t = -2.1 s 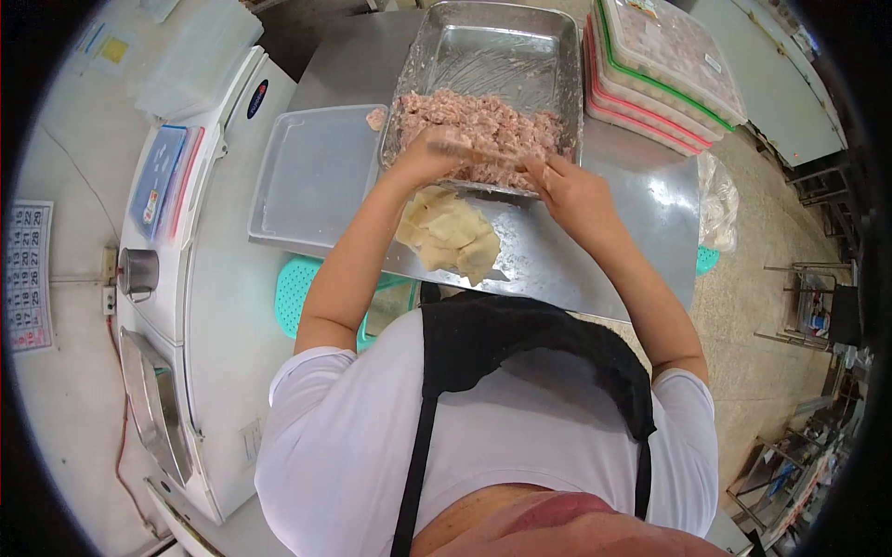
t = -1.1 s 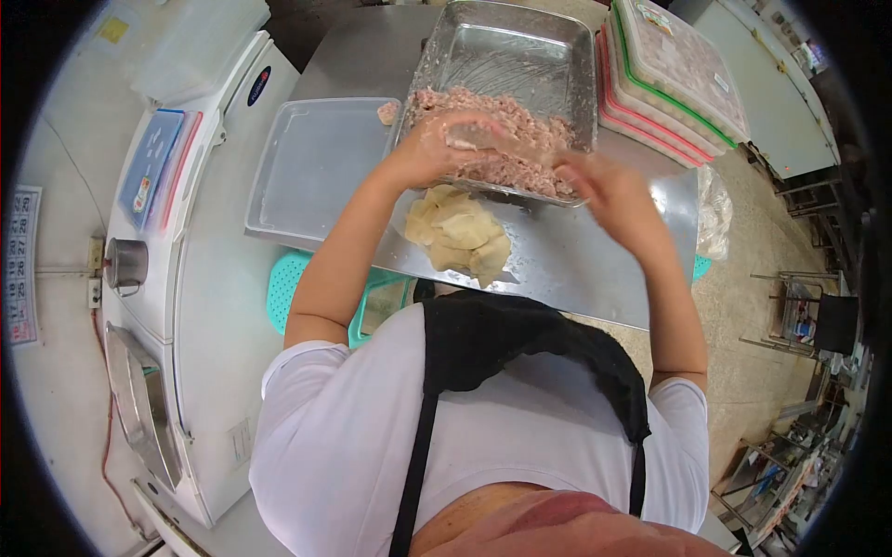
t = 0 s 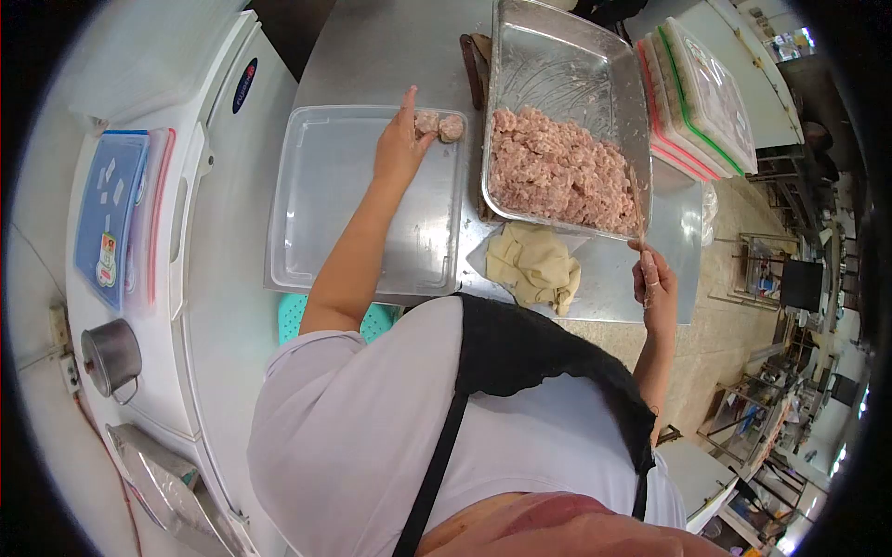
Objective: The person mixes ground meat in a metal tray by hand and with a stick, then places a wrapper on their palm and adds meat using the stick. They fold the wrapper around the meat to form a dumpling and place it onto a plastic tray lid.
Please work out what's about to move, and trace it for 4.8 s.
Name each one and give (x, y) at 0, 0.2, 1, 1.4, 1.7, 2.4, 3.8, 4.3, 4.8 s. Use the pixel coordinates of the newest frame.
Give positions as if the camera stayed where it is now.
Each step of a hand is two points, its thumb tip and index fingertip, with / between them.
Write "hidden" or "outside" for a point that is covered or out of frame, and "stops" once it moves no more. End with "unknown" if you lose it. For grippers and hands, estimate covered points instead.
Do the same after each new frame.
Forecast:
wooden spreading stick: (638, 216) (631, 207) (649, 222) (636, 207) (592, 219) (608, 194) (634, 199) (613, 217) (626, 190)
dumpling wrapper with meat filling: hidden hidden hidden hidden hidden hidden (574, 244) (580, 239) (572, 187)
left hand: (431, 133)/(411, 86) (433, 134)/(423, 88) (582, 300)/(592, 277) (588, 281)/(587, 267) (549, 266)/(537, 248) (553, 216)/(551, 201) (584, 229)/(578, 219) (578, 232)/(571, 217) (563, 165)/(573, 153)
right hand: (645, 249)/(632, 241) (636, 247)/(625, 241) (641, 237)/(643, 238) (639, 211)/(642, 211) (601, 225)/(608, 224) (625, 203)/(614, 208) (641, 209)/(631, 225) (602, 240)/(601, 236) (640, 206)/(614, 211)

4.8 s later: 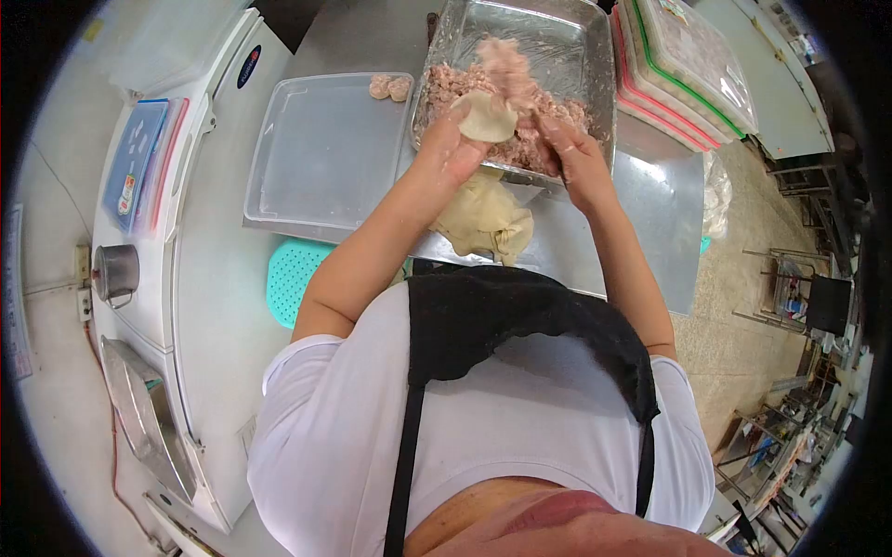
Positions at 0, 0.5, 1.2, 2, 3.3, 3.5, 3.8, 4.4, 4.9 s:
wooden spreading stick: (530, 104) (545, 125) (591, 142) (583, 140) (547, 177) (563, 173) (571, 168) (577, 176) (533, 153)
dumpling wrapper with meat filling: (485, 117) (484, 110) (539, 124) (514, 122) (355, 90) (366, 84) stops
left hand: (467, 93)/(486, 85) (445, 68)/(491, 71) (576, 151)/(584, 112) (548, 135)/(536, 83) (351, 97)/(339, 68) (366, 90)/(353, 57) (381, 98)/(379, 75) (531, 240)/(531, 231) (530, 208)/(531, 204)
right hand: (546, 118)/(524, 131) (592, 144)/(589, 133) (630, 157)/(615, 154) (623, 168)/(611, 151) (544, 209)/(537, 200) (565, 216)/(557, 207) (619, 187)/(624, 187) (600, 187)/(615, 198) (546, 155)/(564, 162)

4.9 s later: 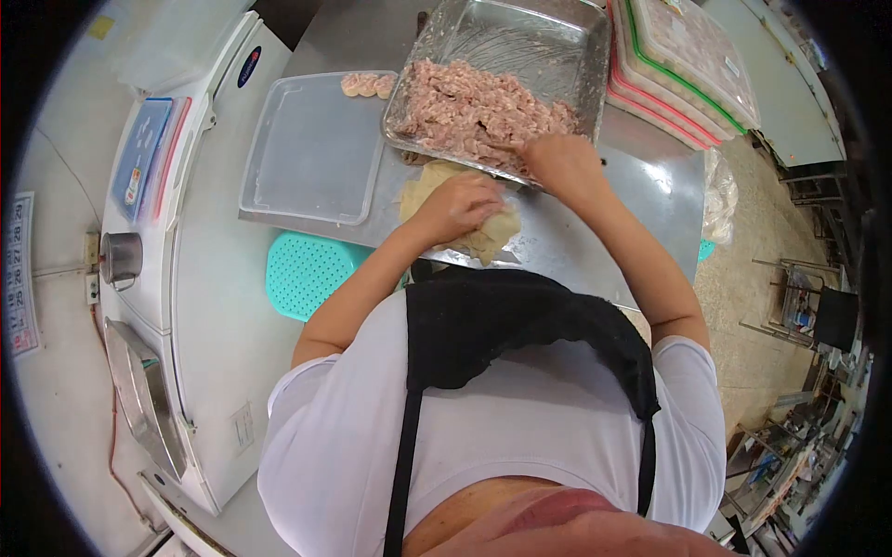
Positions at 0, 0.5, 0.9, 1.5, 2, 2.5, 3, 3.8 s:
wooden spreading stick: (505, 146) (490, 152) (465, 148) (474, 134) (503, 128) (503, 115) (500, 127) (521, 137)
dumpling wrapper with meat filling: hidden hidden (406, 155) (402, 138) (424, 204) (439, 129) (445, 102) (461, 108)
left hand: (497, 203)/(501, 199) (523, 191)/(522, 188) (388, 127)/(412, 121) (390, 114)/(409, 107) (427, 189)/(441, 187) (415, 92)/(440, 89) (405, 52)/(457, 55) (479, 130)/(477, 91)
right hand: (517, 148)/(539, 156) (505, 148)/(525, 158) (472, 147)/(492, 152) (495, 134)/(514, 133) (513, 126)/(535, 130) (508, 123)/(506, 133) (524, 141)/(528, 136) (570, 161)/(561, 153)

